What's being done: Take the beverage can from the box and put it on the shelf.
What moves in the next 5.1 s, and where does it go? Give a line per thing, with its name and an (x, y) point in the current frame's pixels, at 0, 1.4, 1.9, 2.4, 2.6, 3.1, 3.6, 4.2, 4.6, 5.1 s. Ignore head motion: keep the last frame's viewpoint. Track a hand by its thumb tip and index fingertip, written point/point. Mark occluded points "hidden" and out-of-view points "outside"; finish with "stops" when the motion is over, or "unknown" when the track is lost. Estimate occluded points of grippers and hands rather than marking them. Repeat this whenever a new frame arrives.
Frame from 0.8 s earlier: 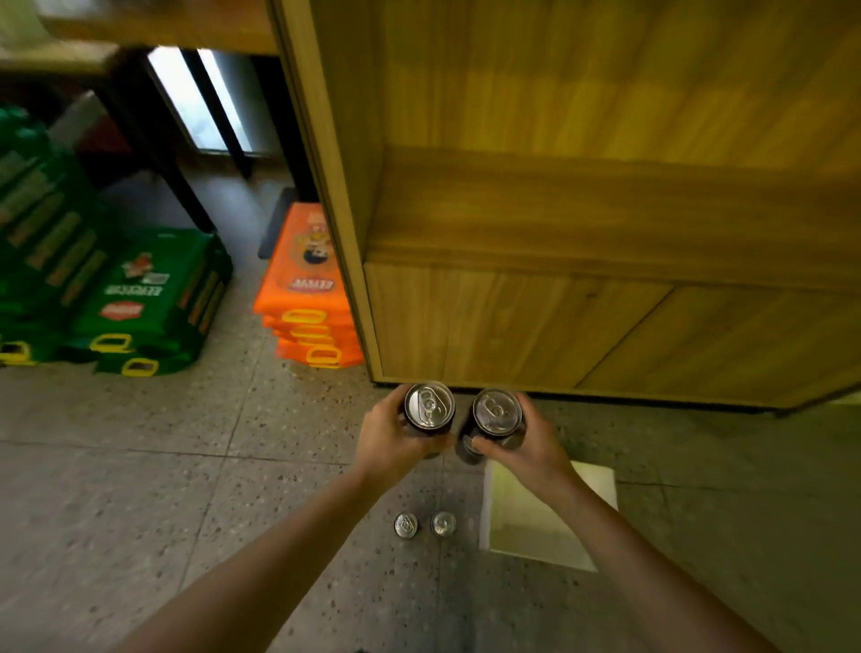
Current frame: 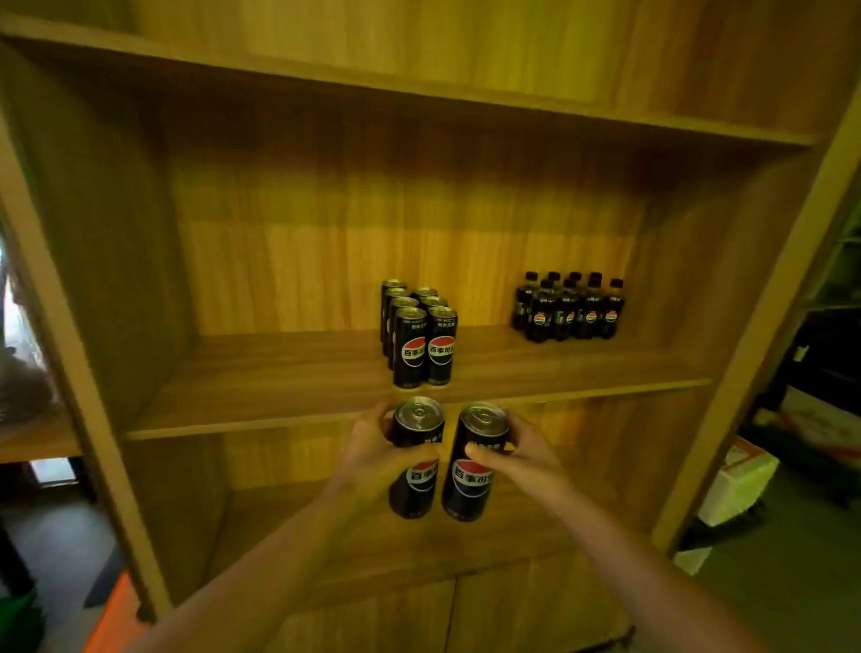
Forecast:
black Pepsi can: (416, 458) (488, 349) (473, 336) (478, 330) (479, 319) stops
black Pepsi can: (474, 462) (513, 351) (500, 336) (501, 332) (506, 318) stops
left hand: (447, 446)/(420, 400) (503, 375)/(473, 362) (486, 362)/(461, 348) (492, 362)/(462, 333) (513, 357)/(490, 316) (411, 340)/(376, 294) (283, 462)/(260, 390) outside/(190, 613) outside outside
right hand: (464, 444)/(481, 407) (508, 375)/(516, 370) (496, 359)/(509, 357) (498, 356)/(514, 342) (517, 336)/(528, 313) (448, 338)/(444, 301) (325, 461)/(334, 401) outside/(262, 623) outside outside

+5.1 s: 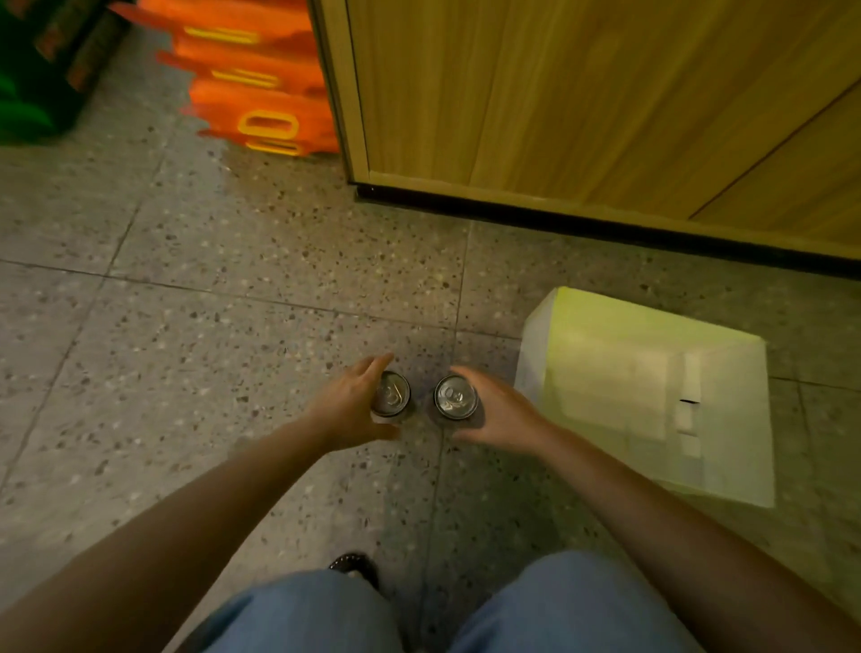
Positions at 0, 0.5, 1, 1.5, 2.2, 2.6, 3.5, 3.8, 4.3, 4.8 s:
black Pepsi can: (390, 396) (403, 363) hidden hidden hidden hidden hidden hidden hidden hidden
black Pepsi can: (455, 400) (467, 371) hidden hidden hidden hidden hidden hidden hidden hidden
left hand: (404, 431)/(392, 348) (420, 389)/(396, 333) unknown
right hand: (448, 435)/(453, 363) (445, 399)/(459, 344) unknown

